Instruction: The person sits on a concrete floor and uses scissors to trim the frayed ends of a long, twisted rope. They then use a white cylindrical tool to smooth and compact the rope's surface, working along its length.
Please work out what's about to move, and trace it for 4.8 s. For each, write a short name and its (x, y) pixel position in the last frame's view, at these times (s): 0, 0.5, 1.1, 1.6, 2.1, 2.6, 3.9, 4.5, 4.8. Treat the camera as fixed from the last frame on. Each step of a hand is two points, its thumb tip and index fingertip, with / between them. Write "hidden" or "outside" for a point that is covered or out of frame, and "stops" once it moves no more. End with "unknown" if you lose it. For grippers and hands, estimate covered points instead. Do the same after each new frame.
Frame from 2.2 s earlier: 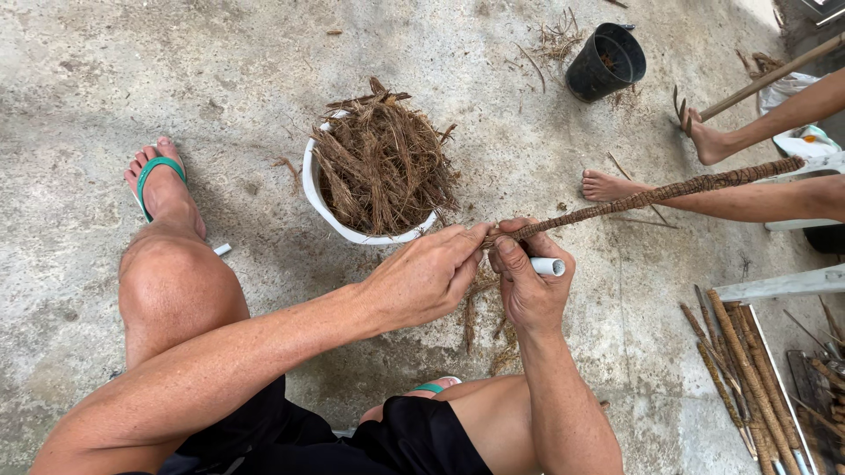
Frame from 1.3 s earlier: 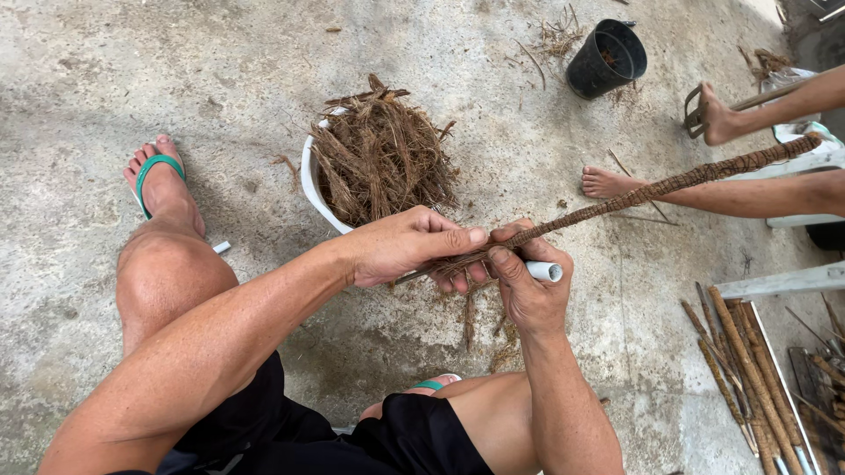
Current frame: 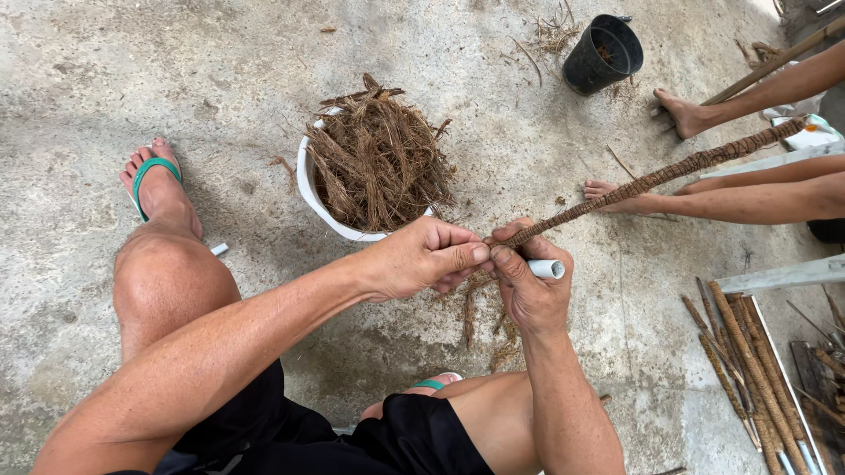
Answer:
long brown fiber-wrapped stick (twisted rope): (621, 193) (636, 189) (562, 121) (538, 136) (533, 144) (547, 162) (486, 274) (546, 357) (571, 237)
short white tube with black thread: (537, 268) (540, 266) (534, 247) (538, 242) (529, 250) (538, 241) (550, 306) (574, 285) (540, 292)
left hand: (485, 252)/(486, 278) (489, 256)/(490, 281) (475, 214)/(478, 234) (468, 221)/(482, 235) (472, 227)/(486, 242) (481, 237)/(479, 264) (407, 259)/(412, 253) (433, 318)/(451, 307) (451, 265)/(457, 266)
right hand: (500, 254)/(499, 238) (501, 254)/(498, 239) (535, 250)/(530, 237) (551, 235)/(541, 229) (535, 250)/(516, 233) (519, 240)/(516, 220) (518, 305)/(542, 312) (541, 296)/(564, 301) (508, 295)/(522, 308)

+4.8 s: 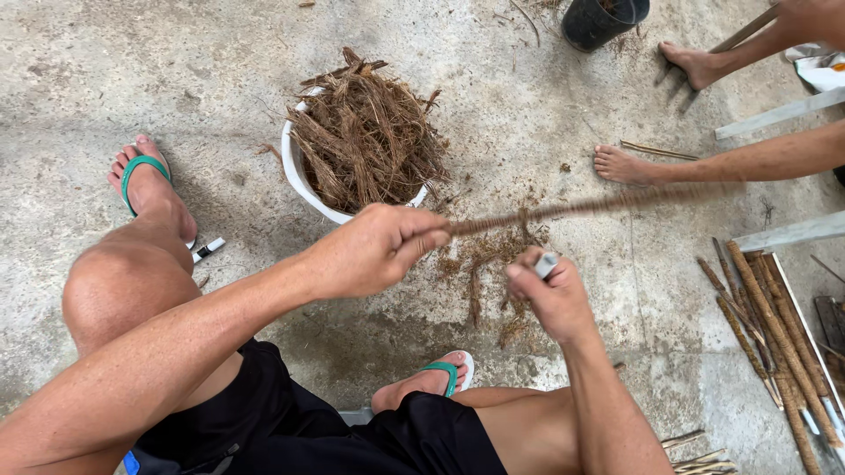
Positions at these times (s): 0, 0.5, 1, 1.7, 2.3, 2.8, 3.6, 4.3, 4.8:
long brown fiber-wrapped stick (twisted rope): (568, 208) (494, 146) (469, 257) (495, 361) (502, 121) (507, 185) (469, 316) (541, 205) (533, 164)
short white tube with black thread: (543, 268) (492, 313) (516, 324) (525, 263) (503, 267) (488, 318) (506, 282) (485, 248) (472, 272)
left hand: (441, 247)/(449, 247) (411, 193)/(403, 203) (400, 251)/(404, 241) (414, 323)/(416, 318) (420, 187)/(422, 193) (420, 222)/(414, 238) (400, 292)/(408, 285) (435, 246)/(437, 223) (428, 222)/(434, 200)
right hand: (510, 272)/(524, 285) (460, 292)/(486, 308) (490, 287)/(513, 309) (489, 271)/(515, 279) (463, 263)/(488, 281) (469, 290)/(491, 307) (469, 273)/(499, 279) (462, 251)/(471, 261) (436, 272)/(461, 286)

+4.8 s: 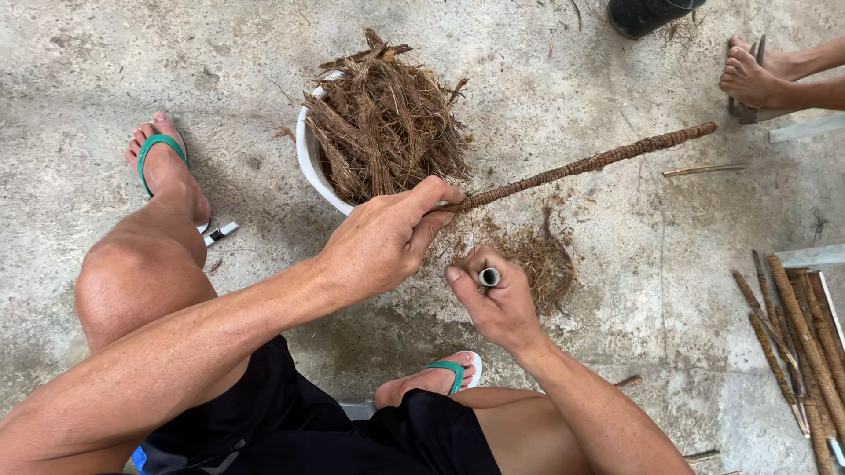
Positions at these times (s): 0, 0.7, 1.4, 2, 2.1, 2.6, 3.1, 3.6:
long brown fiber-wrapped stick (twisted rope): (565, 170) (485, 259) (593, 323) (542, 158) (537, 164) (508, 139) (492, 267) (538, 355)
short white tube with black thread: (490, 277) (469, 323) (517, 267) (469, 297) (465, 302) (459, 343) (531, 333) (565, 245)
left hand: (447, 225)/(455, 202) (429, 268)/(443, 257) (457, 297)/(471, 299) (452, 209)/(457, 205) (445, 208)/(453, 207) (421, 177)/(425, 176) (428, 254)/(448, 250) (436, 303)/(444, 302)
right hand: (452, 274)/(477, 290) (475, 308)/(482, 309) (485, 283)/(509, 288) (444, 289)/(471, 293) (441, 293)/(470, 295) (447, 313)/(470, 330) (504, 280)/(524, 307) (521, 243)/(549, 261)

